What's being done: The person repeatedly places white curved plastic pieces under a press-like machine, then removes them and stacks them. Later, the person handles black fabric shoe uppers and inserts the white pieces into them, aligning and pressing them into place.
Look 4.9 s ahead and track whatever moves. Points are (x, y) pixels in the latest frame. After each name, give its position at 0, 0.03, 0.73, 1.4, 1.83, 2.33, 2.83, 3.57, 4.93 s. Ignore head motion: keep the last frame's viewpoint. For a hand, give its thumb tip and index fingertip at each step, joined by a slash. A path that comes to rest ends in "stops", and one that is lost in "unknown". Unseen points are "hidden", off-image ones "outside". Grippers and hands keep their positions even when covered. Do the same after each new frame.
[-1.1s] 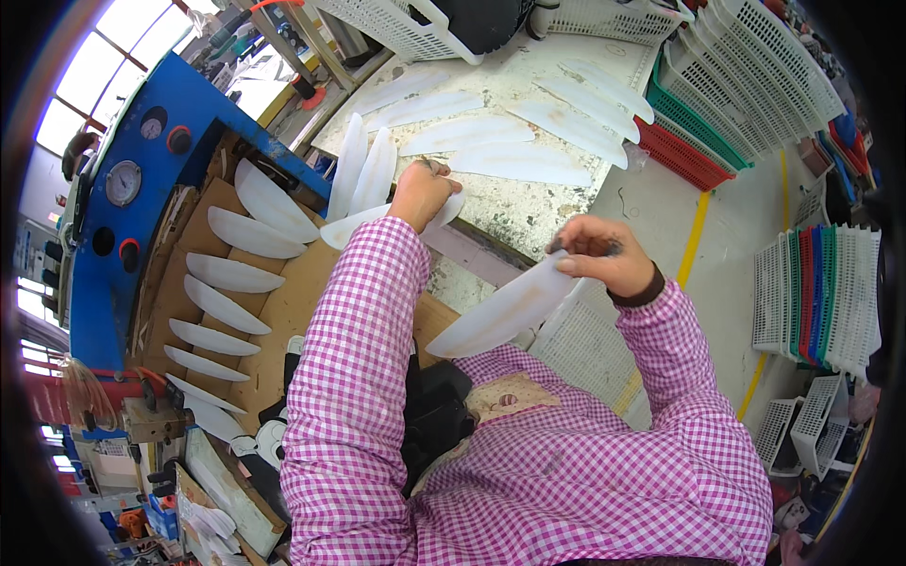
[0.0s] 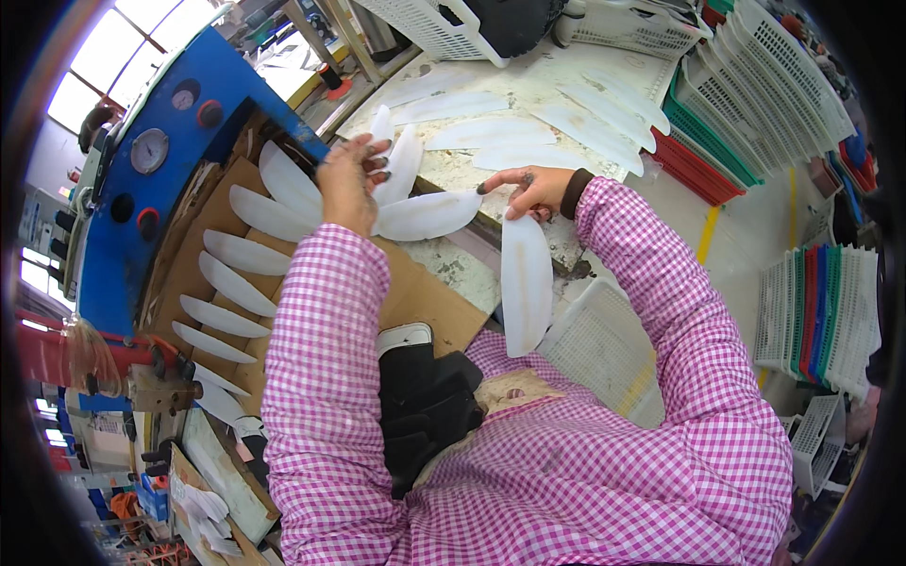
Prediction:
white curved plastic piece: (525, 283) (525, 282) (491, 176) (300, 507) (343, 549) (286, 498) (313, 438) (312, 450) (290, 501)
black shoe upper with white trim: (413, 392) (413, 392) (413, 392) (413, 392) (413, 392) (413, 392) (413, 392) (313, 465) (314, 424)
left hand: (365, 146)/(369, 139) (353, 144)/(358, 137) (300, 150)/(376, 148) (220, 492)/(230, 442) (299, 525)/(294, 450) (228, 526)/(244, 488) (322, 511)/(316, 494) (320, 496)/(311, 490) (349, 477)/(309, 468)
right hand: (510, 215)/(484, 191) (510, 213)/(487, 190) (587, 123)/(584, 103) (397, 494)/(380, 491) (319, 503)/(295, 498) (284, 456)/(272, 447) (311, 405)/(309, 396) (313, 419)/(313, 407) (316, 498)/(307, 500)

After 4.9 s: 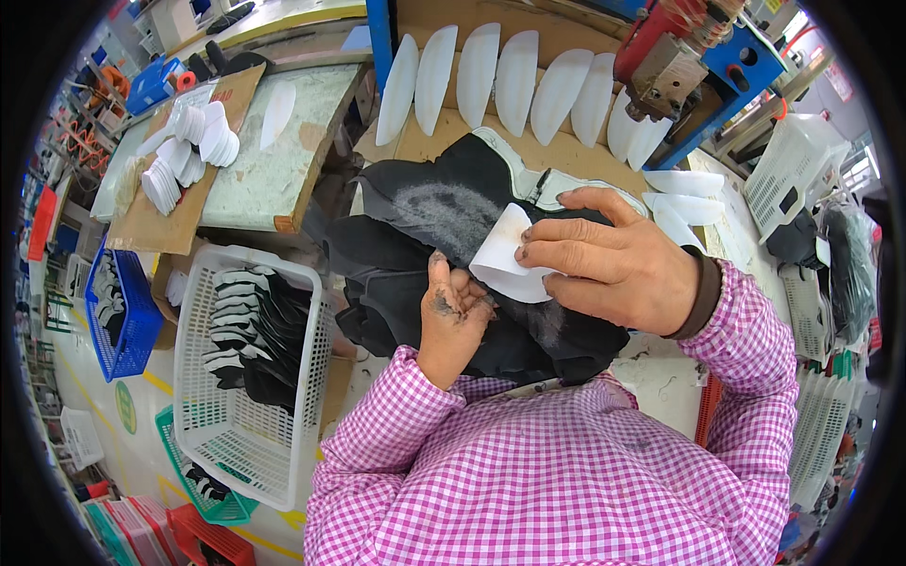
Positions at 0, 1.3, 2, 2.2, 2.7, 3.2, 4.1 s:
white curved plastic piece: (507, 258) (510, 272) (504, 268) (514, 274) (511, 283) (384, 248) (475, 279)
black shoe upper with white trim: (481, 226) (485, 218) (480, 218) (482, 213) (480, 213) (384, 185) (448, 236)
left hand: (485, 300)/(447, 247) (503, 277)/(495, 242) (491, 280)/(485, 253) (489, 294)/(488, 272) (491, 277)/(491, 267) (340, 236)/(343, 220) (434, 278)/(423, 264)
right hand: (573, 294)/(569, 285) (568, 320)/(570, 312) (564, 334)/(550, 323) (565, 332)/(546, 324) (572, 341)/(570, 328) (610, 307)/(633, 211) (560, 296)/(568, 243)

